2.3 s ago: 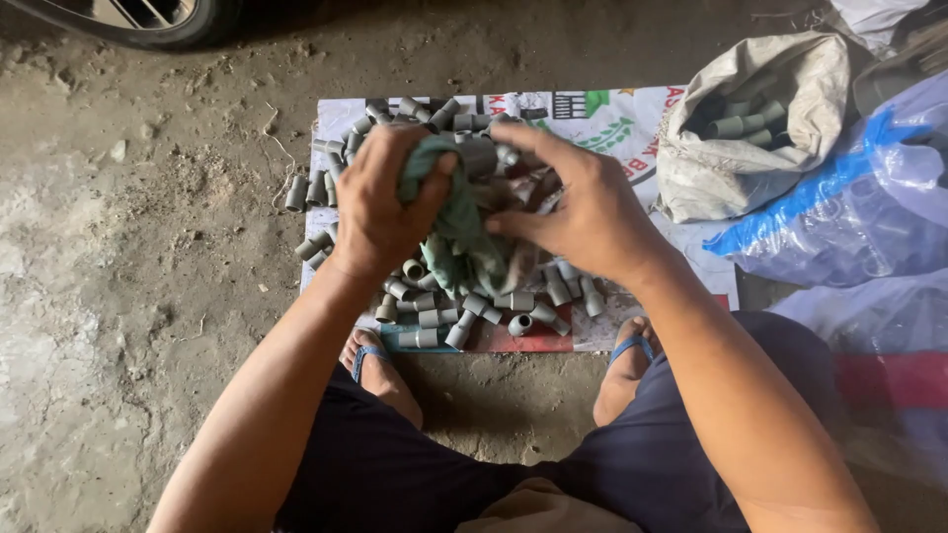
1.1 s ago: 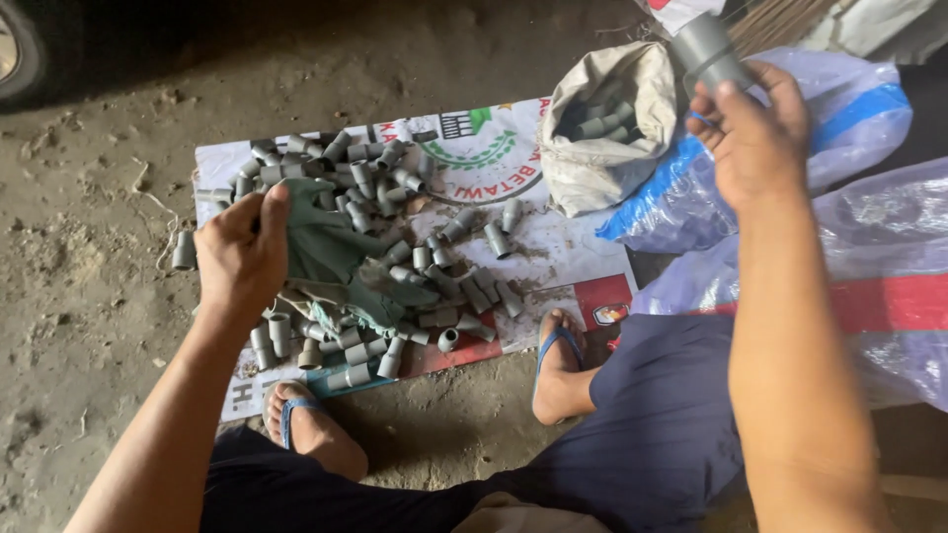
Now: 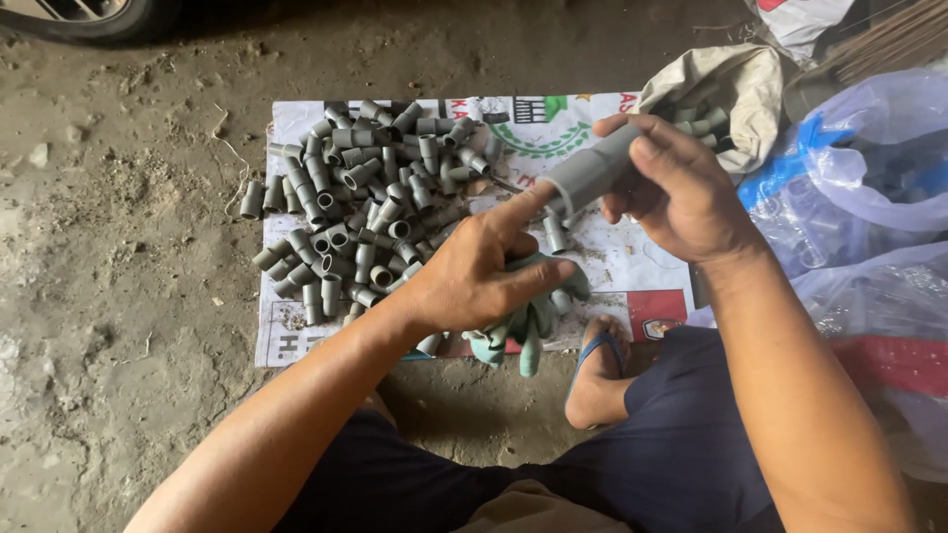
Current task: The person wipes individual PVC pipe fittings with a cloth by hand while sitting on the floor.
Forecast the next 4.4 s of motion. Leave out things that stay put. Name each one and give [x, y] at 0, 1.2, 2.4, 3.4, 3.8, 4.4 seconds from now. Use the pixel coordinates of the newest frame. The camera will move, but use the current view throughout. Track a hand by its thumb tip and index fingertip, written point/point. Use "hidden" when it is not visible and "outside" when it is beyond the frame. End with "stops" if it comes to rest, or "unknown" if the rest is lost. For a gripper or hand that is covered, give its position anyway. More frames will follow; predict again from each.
green cloth rag: [521, 314] [478, 227] [488, 262] [505, 307] [472, 230] [470, 208]
gray PVC pipe fitting: [595, 169] [603, 165] [547, 179] [537, 208] [548, 163] [542, 180]
left hand: [558, 272]/[559, 192] [489, 196]/[491, 155] [528, 220]/[521, 225] [540, 250]/[548, 251] [492, 209]/[497, 170] [521, 260]/[497, 124]
right hand: [637, 144]/[599, 124] [629, 137]/[621, 144] [557, 147]/[557, 179] [541, 183]/[551, 191] [545, 157]/[552, 155] [538, 178]/[528, 168]

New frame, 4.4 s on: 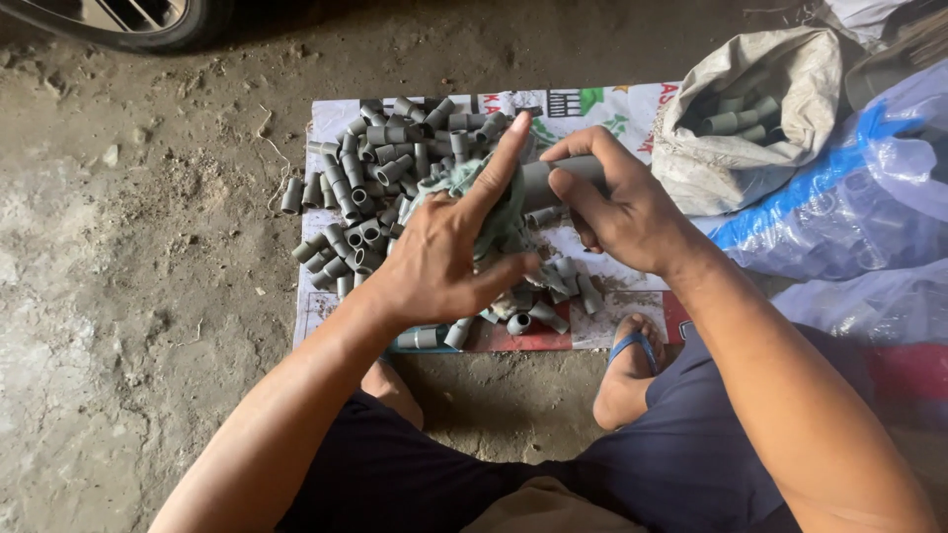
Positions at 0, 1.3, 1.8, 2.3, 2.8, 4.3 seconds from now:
green cloth rag: [486, 207] [492, 241] [476, 238] [479, 234] [462, 219] [469, 358]
gray PVC pipe fitting: [560, 179] [518, 190] [518, 181] [525, 204] [541, 216] [637, 328]
left hand: [536, 259]/[513, 123] [501, 201]/[482, 117] [523, 202]/[496, 124] [509, 246]/[502, 104] [522, 271]/[581, 216] [680, 418]/[689, 308]
right hand: [555, 177]/[548, 166] [529, 219]/[516, 184] [522, 211]/[515, 173] [532, 237]/[525, 179] [554, 168]/[581, 223] [685, 67]/[583, 139]

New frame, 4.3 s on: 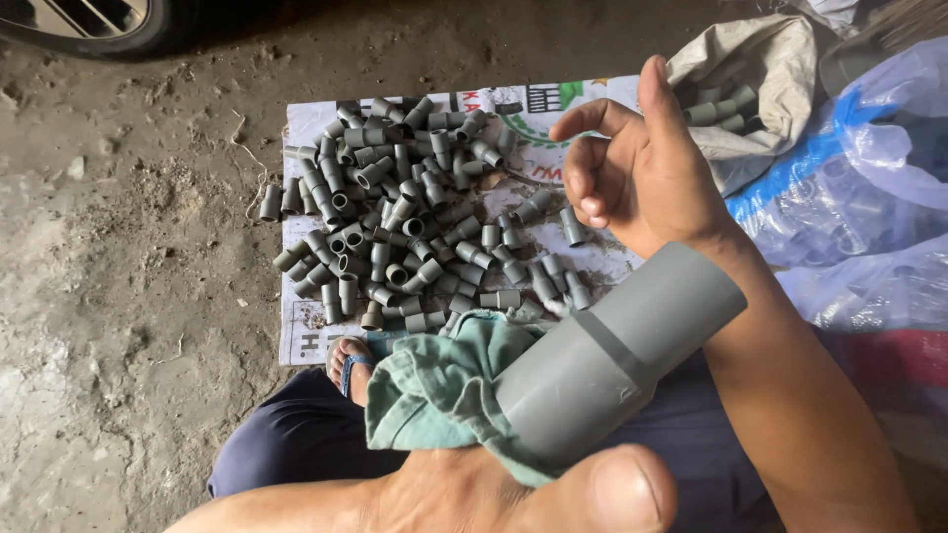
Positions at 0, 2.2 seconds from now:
gray PVC pipe fitting: [619, 352] [825, 64]
right hand: [660, 63]/[560, 140] [866, 41]/[857, 63]

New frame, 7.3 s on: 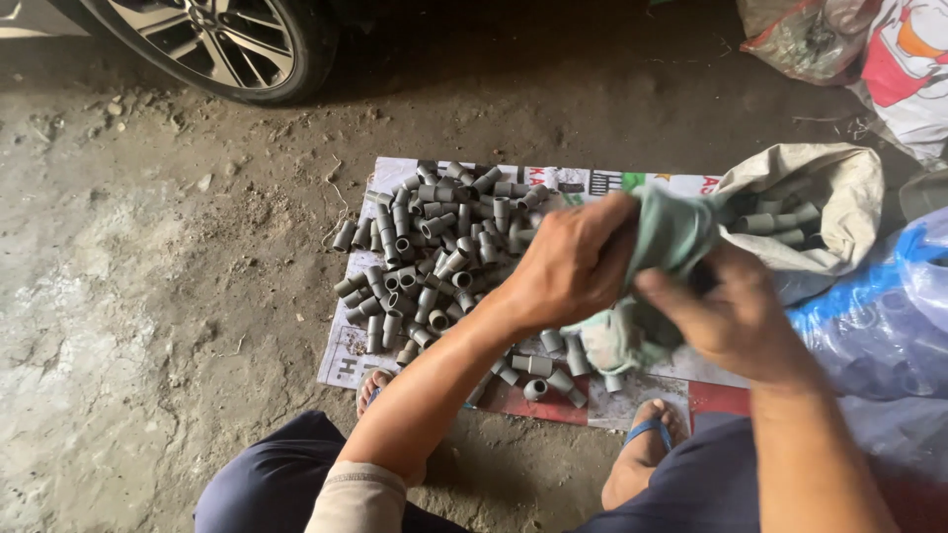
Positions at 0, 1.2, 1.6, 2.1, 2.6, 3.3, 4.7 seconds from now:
green cloth rag: [652, 266] [660, 291] [586, 281] [586, 303] [621, 269] [716, 293] [717, 291]
gray PVC pipe fitting: hidden [684, 218] [550, 262] [540, 266] [608, 220] [839, 164] [837, 165]
left hand: [626, 229]/[642, 223] [573, 367]/[581, 240] [513, 229]/[541, 225] [505, 240]/[527, 208] [555, 297]/[542, 201] [557, 327]/[551, 342] [541, 312]/[531, 311]
right hand: [676, 268]/[669, 262] [766, 205]/[713, 236] [570, 285]/[570, 289] [578, 276]/[597, 253] [621, 231]/[646, 213] [894, 165]/[813, 171] [873, 173]/[817, 167]

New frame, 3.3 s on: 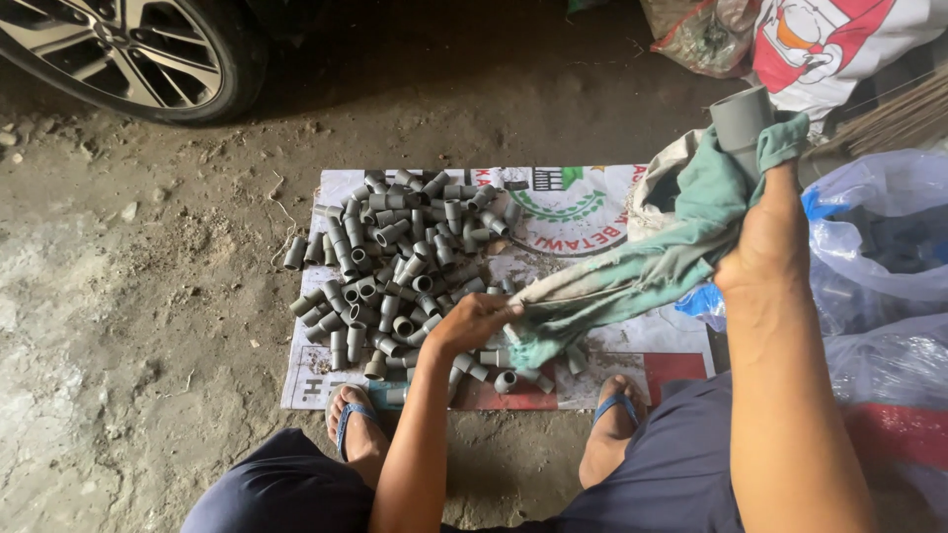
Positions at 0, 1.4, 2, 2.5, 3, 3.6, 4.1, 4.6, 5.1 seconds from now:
green cloth rag: [659, 259] [660, 256] [682, 250] [639, 279] [534, 283] [541, 299] [538, 304] [556, 304] [543, 304]
gray PVC pipe fitting: [745, 130] [744, 133] [806, 128] [711, 163] hidden hidden hidden [533, 270] [528, 270]
left hand: [521, 313]/[517, 328] [504, 299]/[495, 300] [515, 368]/[515, 357] [449, 258]/[482, 262] [520, 310]/[524, 287] [559, 340]/[570, 318] [501, 307]/[551, 310] [553, 291]/[560, 332] [553, 295]/[546, 336]
right hand: [787, 126]/[725, 139] [772, 136]/[728, 137] [833, 127]/[778, 124] [755, 161]/[734, 160] [538, 268]/[540, 257] [528, 299]/[543, 272] [550, 326]/[547, 310] [548, 271]/[547, 273] [542, 242]/[551, 250]

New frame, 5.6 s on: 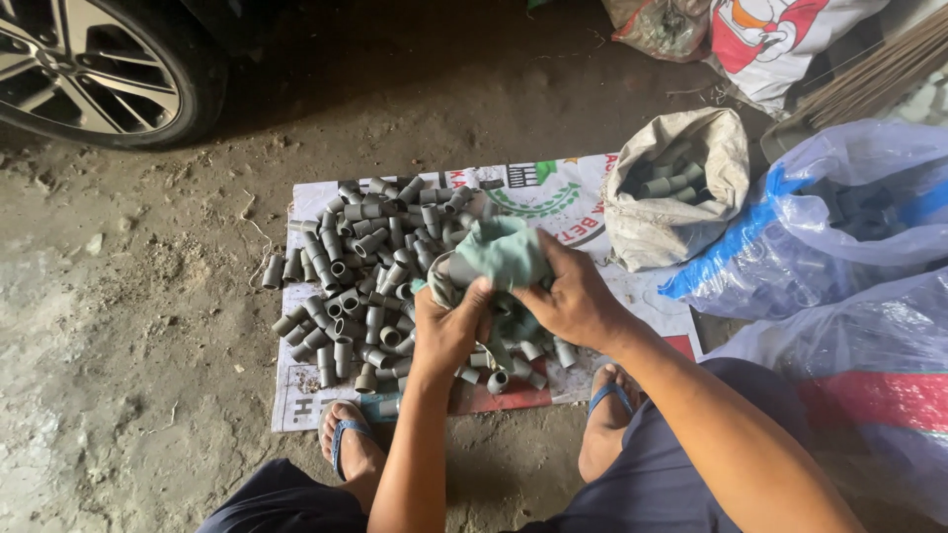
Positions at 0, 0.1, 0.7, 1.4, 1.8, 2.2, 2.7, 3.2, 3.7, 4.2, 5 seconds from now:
green cloth rag: [504, 278] [516, 299] [521, 312] [517, 295] [530, 323] [533, 312] [505, 296] [499, 324] [509, 310] [522, 317] [511, 321]
gray PVC pipe fitting: [474, 268] [504, 271] [504, 275] [469, 246] [498, 275] [493, 267] [495, 256] [448, 298] hidden hidden [533, 338]
left hand: [500, 280]/[500, 326] [529, 294]/[522, 346] [518, 292]/[517, 347] [452, 260]/[463, 264] [496, 278]/[525, 323] [515, 280]/[525, 319] [464, 239]/[487, 279] [508, 275]/[489, 257] [514, 315]/[494, 324] [557, 327]/[536, 338] [514, 289]/[549, 329]
right hand: [500, 272]/[505, 260] [518, 253]/[524, 244] [514, 257]/[524, 262] [528, 260]/[526, 265] [530, 296]/[543, 303] [530, 261]/[549, 280] [522, 240]/[534, 269] [500, 273]/[499, 289] [498, 331]/[525, 339] [499, 306]/[519, 312] [508, 292]/[525, 323]

